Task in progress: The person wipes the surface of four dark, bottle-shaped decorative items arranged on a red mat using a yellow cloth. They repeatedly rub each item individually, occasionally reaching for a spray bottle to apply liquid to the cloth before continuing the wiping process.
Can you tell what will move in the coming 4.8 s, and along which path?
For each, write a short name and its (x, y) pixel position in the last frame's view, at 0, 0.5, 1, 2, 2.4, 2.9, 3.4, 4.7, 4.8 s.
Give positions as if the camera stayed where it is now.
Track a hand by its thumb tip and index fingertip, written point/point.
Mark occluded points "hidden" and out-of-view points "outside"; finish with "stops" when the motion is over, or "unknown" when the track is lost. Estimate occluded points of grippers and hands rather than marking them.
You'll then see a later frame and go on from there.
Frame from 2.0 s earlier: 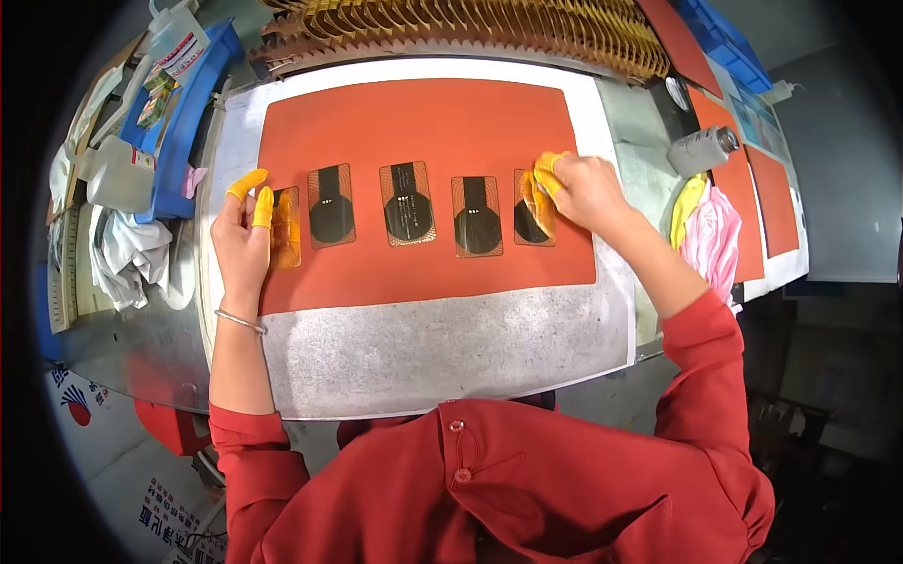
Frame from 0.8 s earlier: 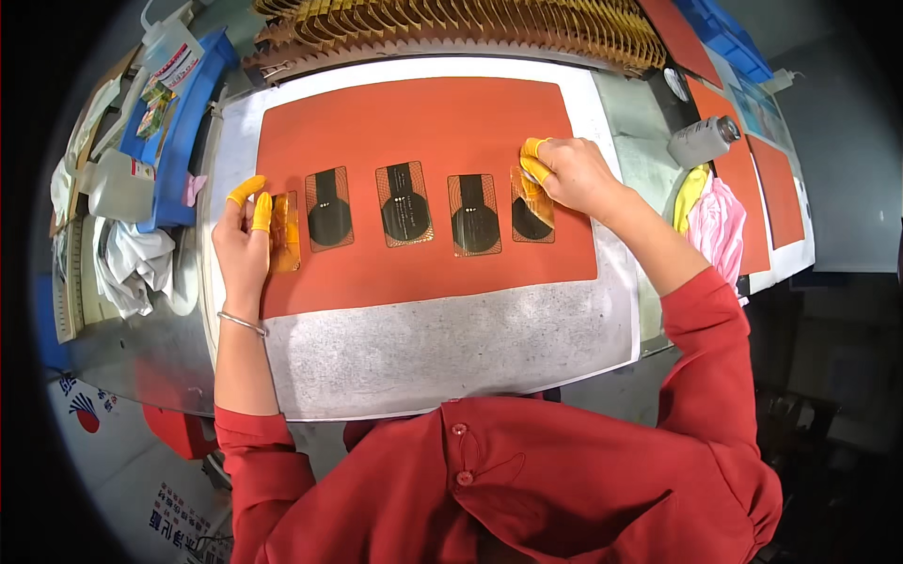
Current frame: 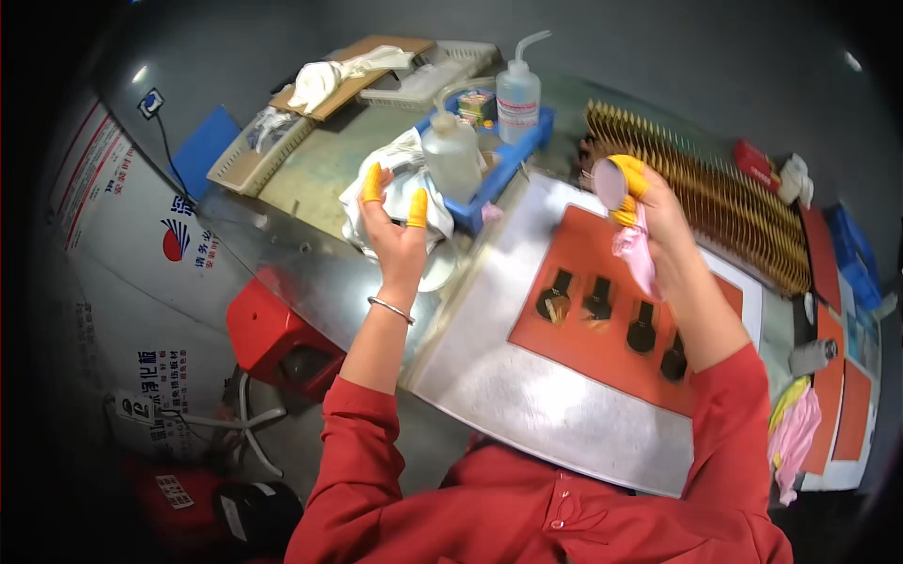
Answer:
pink wiping cloth pad: (628, 226) (506, 135) (501, 132) (756, 390) (759, 387) (761, 386) hidden (694, 338) (700, 323)
left hand: (424, 196)/(380, 168) (462, 169)/(426, 146) (458, 170)/(425, 149) (501, 267)/(497, 242) (498, 269)/(495, 249) (502, 267)/(499, 247) (507, 267)/(507, 246) (516, 280)/(519, 254) (520, 280)/(523, 254)
right hand: (619, 164)/(607, 164) (498, 75)/(486, 75) (495, 76)/(479, 73) (704, 352)/(705, 353) (701, 348)/(702, 349) (701, 347)/(701, 346) (683, 368)/(686, 365) (637, 342)/(640, 338) (640, 314)/(642, 309)

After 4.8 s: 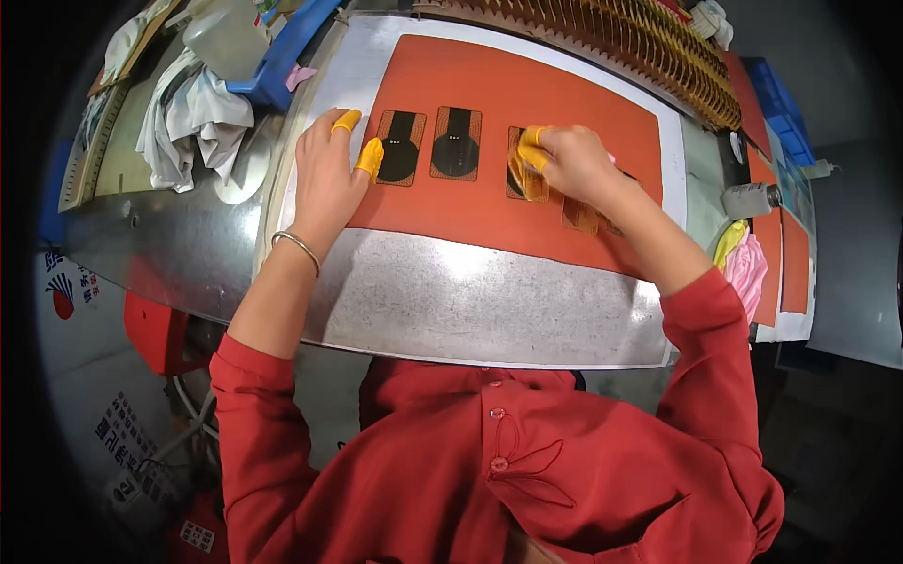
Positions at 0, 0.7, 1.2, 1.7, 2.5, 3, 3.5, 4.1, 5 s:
pink wiping cloth pad: (611, 159) (675, 218) (662, 240) (609, 137) (556, 115) (508, 218) (692, 234) (680, 240) (679, 243)
left hand: (360, 148)/(356, 116) (354, 147)/(353, 115) (351, 146)/(345, 119) (363, 152)/(359, 122) (339, 160)/(368, 123) (339, 151)/(371, 121) (604, 244)/(634, 158) (630, 239)/(651, 178) (576, 225)/(607, 167)
right hand: (528, 155)/(530, 149) (592, 213)/(595, 209) (574, 230)/(578, 225) (524, 135)/(530, 131) (465, 125)/(469, 122) (423, 273)/(425, 267) (710, 195)/(705, 185) (690, 188)/(682, 185) (690, 188)/(683, 185)

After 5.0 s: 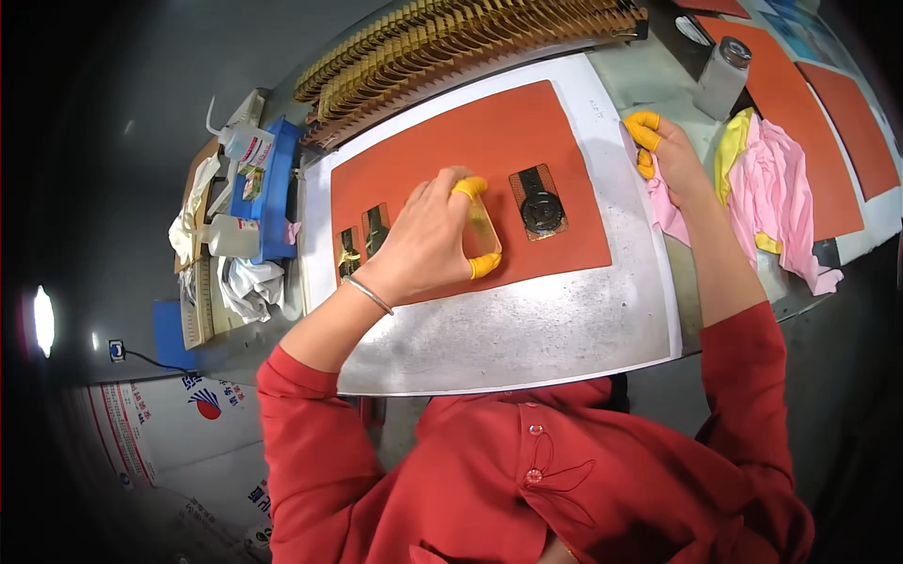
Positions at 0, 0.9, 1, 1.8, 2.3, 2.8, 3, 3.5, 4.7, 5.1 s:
pink wiping cloth pad: (657, 195) (661, 190) (660, 188) (666, 186) (667, 183) (677, 178) (673, 181) (353, 155) (241, 193) (301, 166)
glass plate with black watch shape: (377, 231) (377, 231) (378, 233) (385, 244) stops
left hand: (484, 251)/(484, 183) (436, 259)/(431, 204) (427, 260)/(422, 202) (390, 264)/(385, 219) (364, 279)/(347, 213) (353, 281)/(344, 232) (351, 291)/(335, 239) (257, 272)/(224, 273) (252, 226)/(239, 231) (253, 260)/(229, 260)
right hand: (629, 126)/(623, 128) (636, 127)/(627, 124) (634, 127)/(627, 127) (646, 126)/(636, 123) (653, 128)/(643, 122) (663, 121)/(656, 115) (650, 118)/(643, 115) (307, 123)/(310, 126) (206, 172)/(201, 183) (257, 160)/(268, 172)

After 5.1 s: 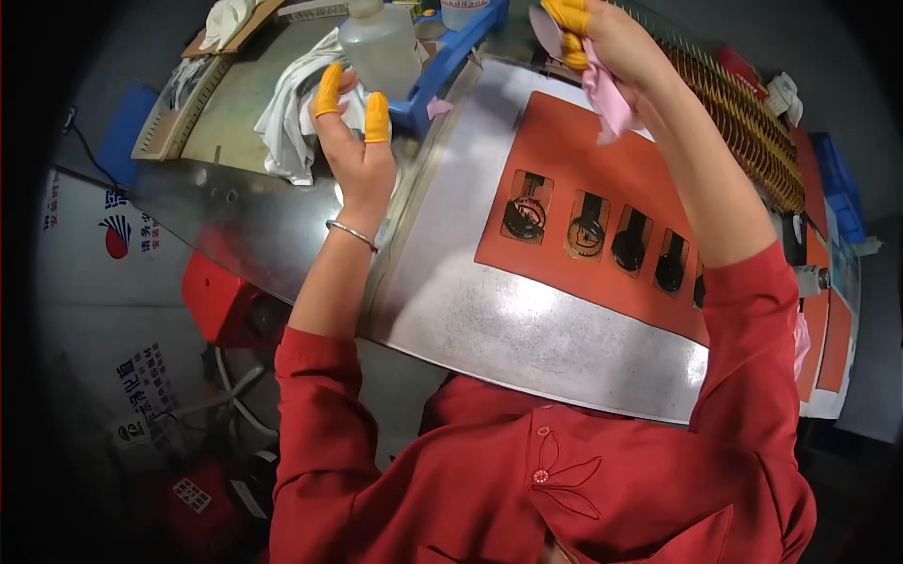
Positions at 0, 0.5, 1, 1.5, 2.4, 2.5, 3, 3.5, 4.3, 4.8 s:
pink wiping cloth pad: (598, 82) (627, 215) (599, 213) (601, 196) (618, 232) (610, 206) stops
left hand: (390, 99)/(348, 69) (428, 137)/(430, 117) (423, 132)/(427, 112) (413, 128)/(419, 112) (381, 112)/(406, 120) (385, 112)/(408, 119) (398, 116)/(414, 118) stops
right hand: (547, 15)/(545, 39) (526, 188)/(530, 184) (523, 211)/(520, 207) (526, 202)/(527, 199) (521, 221)/(523, 217) (522, 209)/(524, 206) (528, 204)/(528, 198) (530, 186)/(532, 184) (533, 222)/(538, 219) (531, 229)/(537, 225)

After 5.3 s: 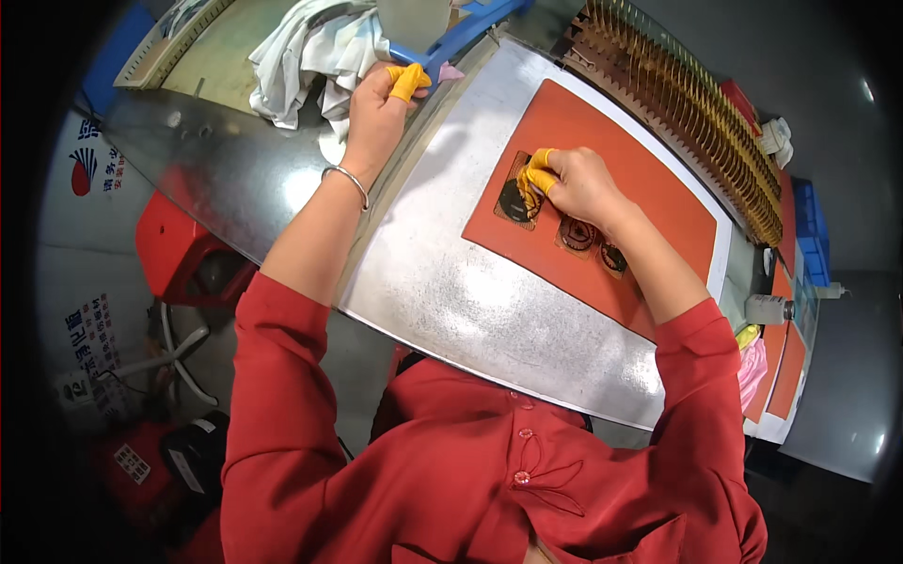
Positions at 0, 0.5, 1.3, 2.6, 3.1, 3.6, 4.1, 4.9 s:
pink wiping cloth pad: hidden hidden hidden (599, 217) (635, 253) (621, 236) (630, 221) (621, 196)
right hand: (529, 186)/(531, 183) (538, 184)/(539, 185) (535, 178)/(536, 174) (516, 210)/(516, 204) (536, 212)/(541, 206) (543, 218)/(550, 219) (553, 197)/(553, 194) (551, 192)/(548, 189)

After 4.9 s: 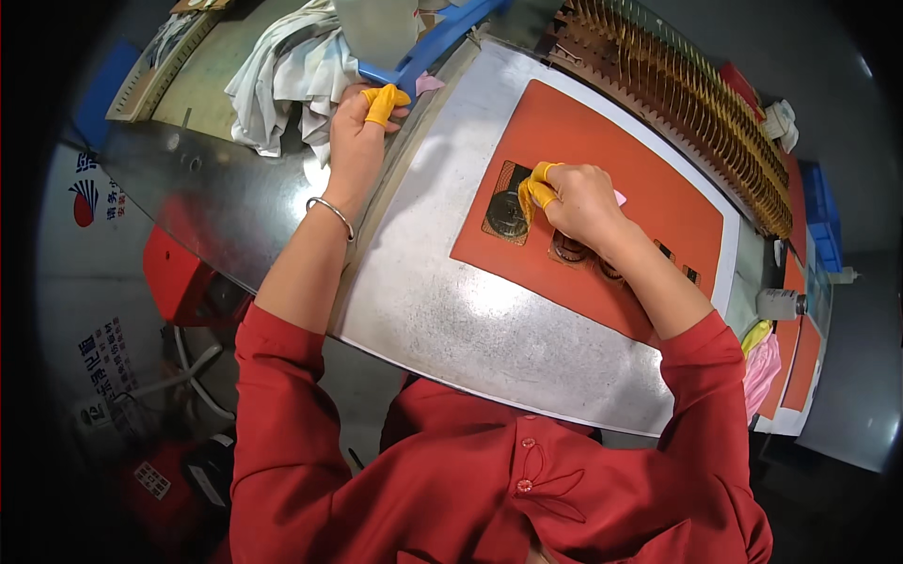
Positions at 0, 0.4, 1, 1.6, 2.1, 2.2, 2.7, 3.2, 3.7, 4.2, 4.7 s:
pink wiping cloth pad: (619, 199) hidden hidden hidden (633, 230) (616, 261) (620, 236) (624, 212) (623, 227) (623, 243) hidden
right hand: (546, 200)/(542, 196) (542, 191)/(543, 188) (535, 169)/(537, 168) (540, 170)/(538, 166) (522, 194)/(528, 190) (503, 232)/(514, 226) (532, 155)/(529, 151) (543, 205)/(540, 198) (544, 214)/(541, 207) (536, 237)/(539, 232) (512, 183)/(516, 180)

